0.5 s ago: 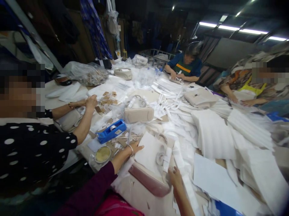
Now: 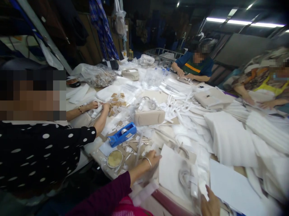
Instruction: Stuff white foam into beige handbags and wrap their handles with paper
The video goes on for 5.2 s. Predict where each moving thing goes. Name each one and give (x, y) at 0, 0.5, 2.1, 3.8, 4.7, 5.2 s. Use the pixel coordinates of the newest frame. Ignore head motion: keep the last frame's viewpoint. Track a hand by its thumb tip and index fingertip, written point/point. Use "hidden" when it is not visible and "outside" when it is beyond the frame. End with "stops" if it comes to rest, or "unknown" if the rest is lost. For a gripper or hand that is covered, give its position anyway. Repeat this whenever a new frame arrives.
beige handbag: (174, 183) (172, 179) (191, 210) (188, 198) (184, 192) (187, 192)
white paper-wrapped strap: (144, 194) (144, 194) (144, 194) hidden (147, 200) (151, 204)
left hand: (159, 157)/(159, 155) (143, 139)/(142, 139) (184, 156)/(182, 151) (186, 171)/(183, 170) (177, 157)/(177, 153) (184, 165)/(180, 154)

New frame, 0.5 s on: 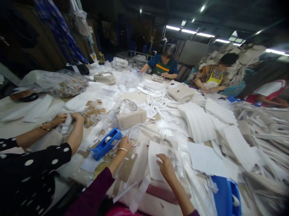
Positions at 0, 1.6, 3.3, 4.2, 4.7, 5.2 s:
beige handbag: (162, 171) (179, 190) (175, 182) (172, 178) (173, 176) (176, 177)
white paper-wrapped strap: (140, 194) (140, 194) hidden (142, 200) (146, 202) (148, 200)
left hand: (129, 142)/(128, 143) (166, 147)/(164, 143) (170, 159)/(168, 160) (161, 150)/(161, 146) (167, 155)/(163, 146) (167, 148)/(171, 147)
right hand: (157, 162)/(154, 157) (170, 160)/(161, 156) (168, 173)/(160, 170) (165, 158)/(162, 158) (172, 154)/(169, 154) (173, 161)/(170, 162)

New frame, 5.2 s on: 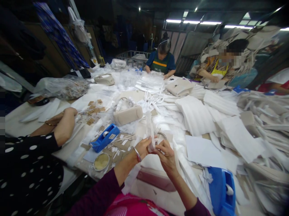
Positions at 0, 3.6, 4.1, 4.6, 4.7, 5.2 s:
beige handbag: (157, 162) (159, 158) (158, 155) (156, 157) (156, 157) (155, 159)
white paper-wrapped strap: (130, 180) (132, 176) (132, 174) (132, 175) (132, 175) (131, 178)
right hand: (155, 148)/(153, 150) (151, 154)/(150, 151) (149, 150)/(149, 150) stops

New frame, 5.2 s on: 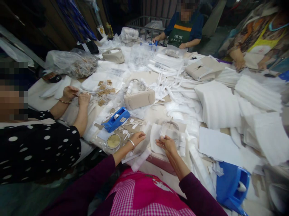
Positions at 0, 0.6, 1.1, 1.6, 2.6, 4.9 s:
white paper-wrapped strap: (141, 160) (142, 157) (143, 155) (146, 158) (163, 137) (160, 134)
left hand: (145, 138)/(146, 136) (153, 131)/(157, 127) (153, 132)/(157, 128) (149, 149)/(156, 148) unknown
right hand: (159, 137)/(162, 139) (163, 136)/(163, 137) (160, 136)/(160, 136) (159, 137)/(159, 137) (162, 140)/(160, 136) (198, 175)/(195, 178)

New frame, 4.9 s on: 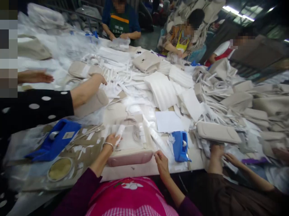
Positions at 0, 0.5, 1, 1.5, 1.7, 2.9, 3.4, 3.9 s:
flat beige strip: hidden hidden hidden hidden hidden (159, 138) (152, 142) (153, 143)
right hand: (156, 155)/(155, 158) (171, 150)/(169, 152) (159, 148)/(156, 146) (154, 145)/(153, 142) (154, 143)/(152, 143) (158, 142)/(161, 145) (158, 142)/(155, 138) (154, 141)/(151, 137)

